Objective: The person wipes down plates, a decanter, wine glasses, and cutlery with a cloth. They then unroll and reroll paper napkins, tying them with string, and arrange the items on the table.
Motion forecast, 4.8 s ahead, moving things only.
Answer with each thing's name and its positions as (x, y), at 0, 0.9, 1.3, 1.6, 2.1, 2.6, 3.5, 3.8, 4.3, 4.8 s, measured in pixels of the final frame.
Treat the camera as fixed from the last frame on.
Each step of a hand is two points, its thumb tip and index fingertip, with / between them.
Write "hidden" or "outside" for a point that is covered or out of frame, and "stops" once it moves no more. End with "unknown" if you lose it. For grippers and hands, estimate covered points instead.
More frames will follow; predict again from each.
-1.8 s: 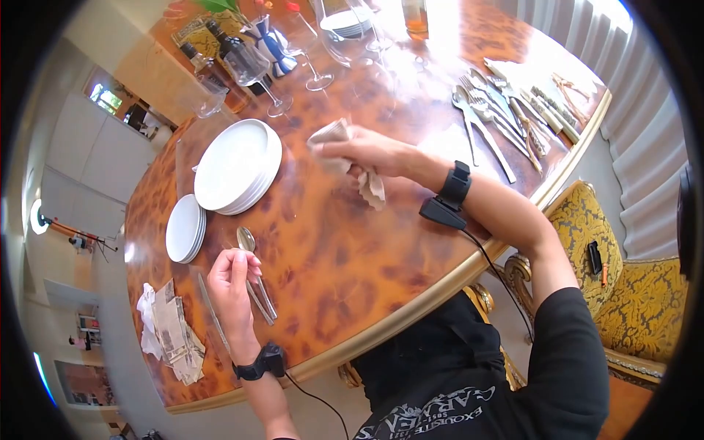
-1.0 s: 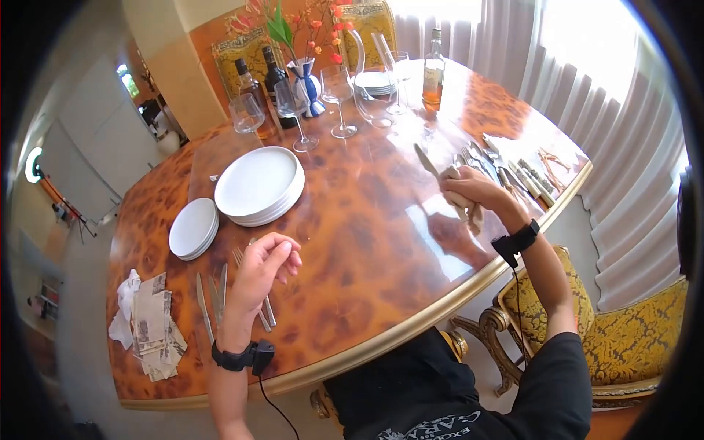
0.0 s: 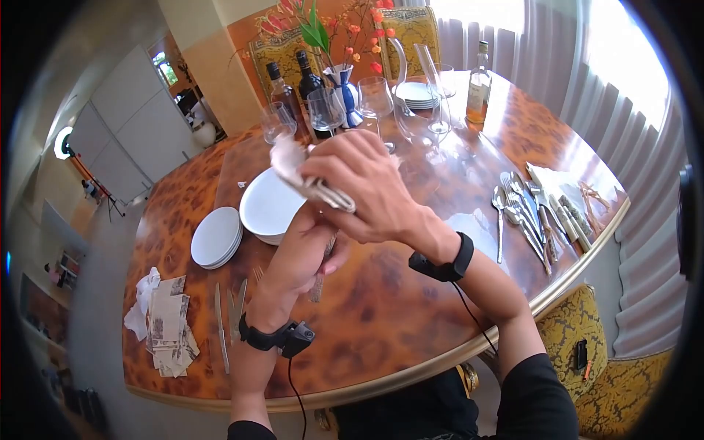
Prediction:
beige textured cloth: (306, 176) (321, 169) (318, 166) (352, 156) (367, 157) (320, 163) (353, 182) (375, 146) (347, 160) (330, 177)
silver table knife: (329, 244) (302, 205) (307, 193) (324, 203) (289, 209) (286, 204) (325, 214) (312, 215) (288, 207) (309, 206)
left hand: (338, 217)/(351, 205) (305, 198)/(315, 208) (311, 199)/(318, 217) (325, 205)/(326, 223) (302, 198)/(320, 199) (299, 192)/(317, 190) (335, 207)/(347, 211) (324, 205)/(341, 202) (307, 191)/(317, 180) (325, 195)/(335, 199)
right hand: (322, 198)/(313, 170) (333, 190)/(308, 157) (330, 193)/(300, 159) (358, 160)/(342, 132) (381, 124)/(369, 115) (352, 128)/(329, 130) (355, 126)/(343, 162) (414, 101)/(385, 116) (374, 125)/(355, 130) (324, 159)/(323, 169)

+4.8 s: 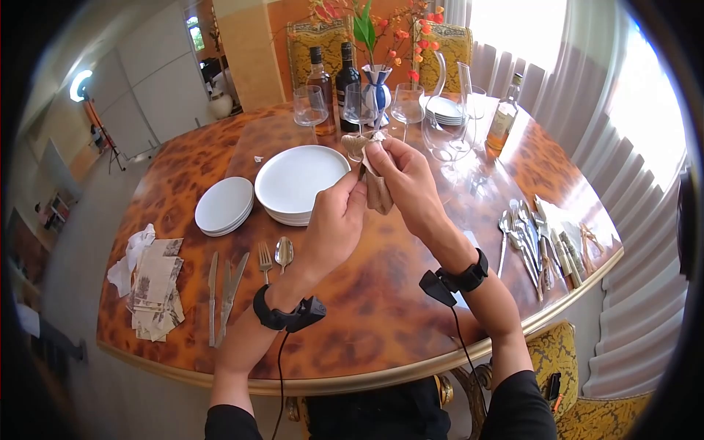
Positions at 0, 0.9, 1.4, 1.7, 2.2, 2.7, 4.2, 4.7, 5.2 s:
beige textured cloth: (371, 165) (355, 139) (379, 168) (378, 194) (377, 235) (364, 251) (357, 255) (356, 257) (354, 262)
silver table knife: (359, 185) (342, 178) (344, 196) (350, 189) (387, 216) (395, 232) (391, 240) (382, 235) (384, 238)
left hand: (364, 181)/(369, 187) (351, 178)/(360, 172) (345, 164)/(362, 171) (352, 171)/(362, 164) (382, 196)/(387, 199) (378, 195)/(386, 204) (363, 180)/(372, 193) unknown
right hand: (372, 147)/(364, 157) (376, 170)/(367, 156) (387, 190)/(377, 184) (359, 229)/(352, 211) (377, 219)/(367, 211) (376, 222)/(360, 230) (373, 232)/(348, 237) (370, 234)/(346, 237) (365, 240)/(345, 244)

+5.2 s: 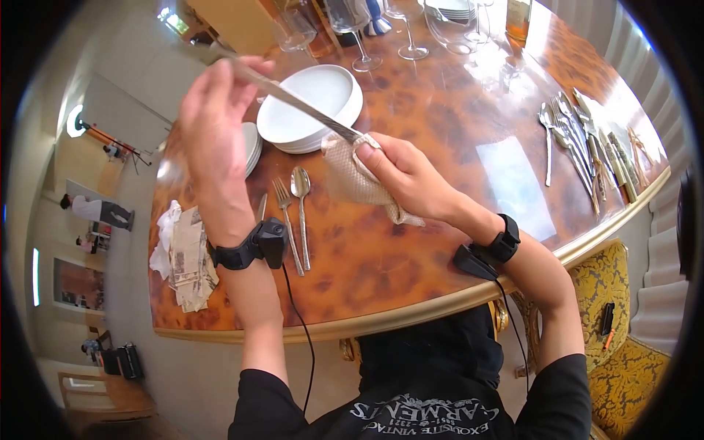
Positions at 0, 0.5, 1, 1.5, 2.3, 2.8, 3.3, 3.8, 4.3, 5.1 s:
beige textured cloth: (357, 176) (365, 162) (371, 159) (370, 163) (351, 182) (349, 112) (267, 93) (243, 89) (262, 84) (243, 89)
silver table knife: (327, 121) (274, 210) (282, 227) (295, 231) stops
silver spoon with textured handle: (549, 142) (549, 142) (549, 142) (549, 142) (549, 141) (470, 89) (320, 98) (320, 95) (318, 89) (316, 76)
left hand: (219, 63)/(246, 62) (268, 178)/(275, 194) (282, 199)/(276, 208) (289, 194)/(278, 209) (330, 170)/(334, 157) (304, 96)/(318, 82) (241, 68)/(261, 58) (231, 82)/(250, 72) (214, 81)/(259, 42) (198, 94)/(221, 56)
right hand: (362, 146)/(344, 156) (377, 126)/(356, 143) (379, 126)/(354, 139) (374, 131)/(356, 145) (527, 145)/(546, 153) (482, 101)/(482, 115) (312, 100)/(322, 105) (326, 102)/(320, 107) (355, 114)/(313, 68) (312, 98)/(308, 115)

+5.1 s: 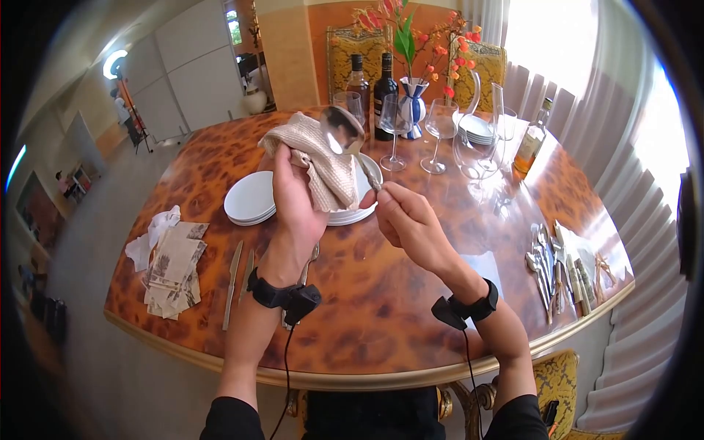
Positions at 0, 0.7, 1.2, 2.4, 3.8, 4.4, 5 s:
beige textured cloth: (319, 159) (346, 164) (382, 180) (272, 163) (238, 225) (265, 235) (263, 236)
silver spoon with textured handle: (371, 173) (357, 205) (372, 202) (489, 178) (299, 284) (339, 279) (336, 304)
left hand: (283, 143)/(312, 121) (330, 149)/(345, 130) (378, 181)/(383, 176) (294, 180)/(310, 172) (240, 217)/(245, 240) (263, 222)/(272, 237) (263, 225)/(270, 238)
right hand: (378, 199)/(366, 208) (360, 215)/(361, 240) (397, 188)/(395, 192) (562, 130)/(525, 134) (292, 243)/(305, 251) (345, 243)/(346, 247) (400, 220)/(399, 228)

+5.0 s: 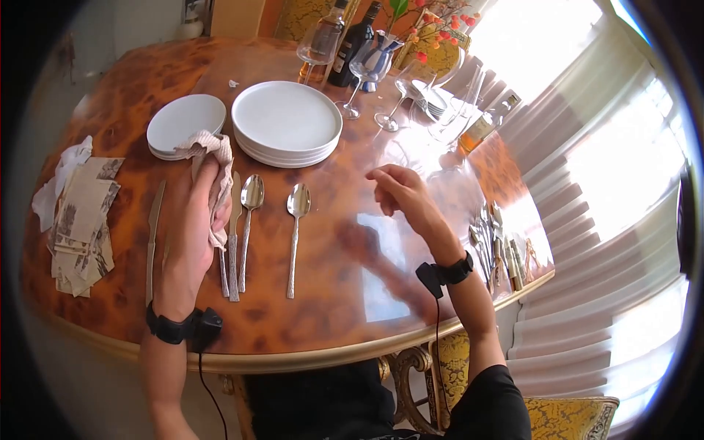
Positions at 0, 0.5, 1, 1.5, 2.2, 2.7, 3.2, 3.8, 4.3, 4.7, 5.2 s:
beige textured cloth: (213, 170) (244, 187) (321, 206) (332, 204) (330, 226) (332, 235) (335, 226) (366, 200) (375, 195) (378, 225) (381, 216)
silver spoon with round bowl: (481, 255) (477, 252) (420, 223) (344, 180) (363, 178) (361, 183) (366, 189) (376, 184) (389, 178) (378, 211) (398, 194)
left hand: (215, 155)/(223, 174) (243, 174)/(255, 185) (320, 187)/(332, 192) (309, 178)/(339, 182) (291, 188)/(310, 200) (307, 183)/(340, 200) (325, 202)/(337, 206) (368, 158)/(374, 165) (377, 175)/(383, 157) (377, 209)/(384, 194) (367, 179)/(388, 184)
right hand: (377, 171)/(369, 180) (466, 231)/(479, 228) (436, 169)/(422, 181) (356, 127)/(349, 144) (378, 125)/(370, 144) (380, 123)/(373, 140) (389, 134)/(382, 147) (385, 135)/(379, 151) (395, 138)/(392, 155) (388, 177)/(385, 189) (414, 173)/(408, 178)

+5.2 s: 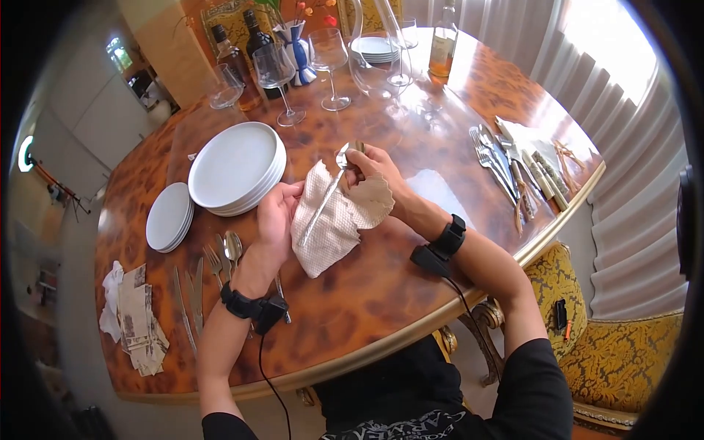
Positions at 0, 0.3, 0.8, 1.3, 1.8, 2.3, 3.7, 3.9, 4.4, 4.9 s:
beige textured cloth: (334, 217) (348, 215) (337, 214) (328, 230) (321, 216) (315, 214) (338, 227) (340, 228) (327, 231) (333, 232)
silver spoon with round bowl: (329, 192) (339, 189) (332, 195) (326, 202) (328, 196) (325, 208) (332, 199) (339, 184) stops
left hand: (298, 192)/(327, 181) (324, 205)/(336, 176) (328, 196)/(330, 176) (313, 187)/(332, 186) (304, 182)/(315, 175) (291, 188)/(305, 177) (336, 196)/(346, 208) (336, 199)/(346, 203) (327, 193)/(339, 207) (331, 195)/(341, 212)
right hand: (348, 154)/(344, 163) (356, 148)/(348, 152) (353, 155)/(349, 161) (346, 168)/(342, 172) (351, 166)/(347, 171) (347, 161)/(342, 170) (342, 166)/(336, 171) (358, 148)/(351, 155) stops

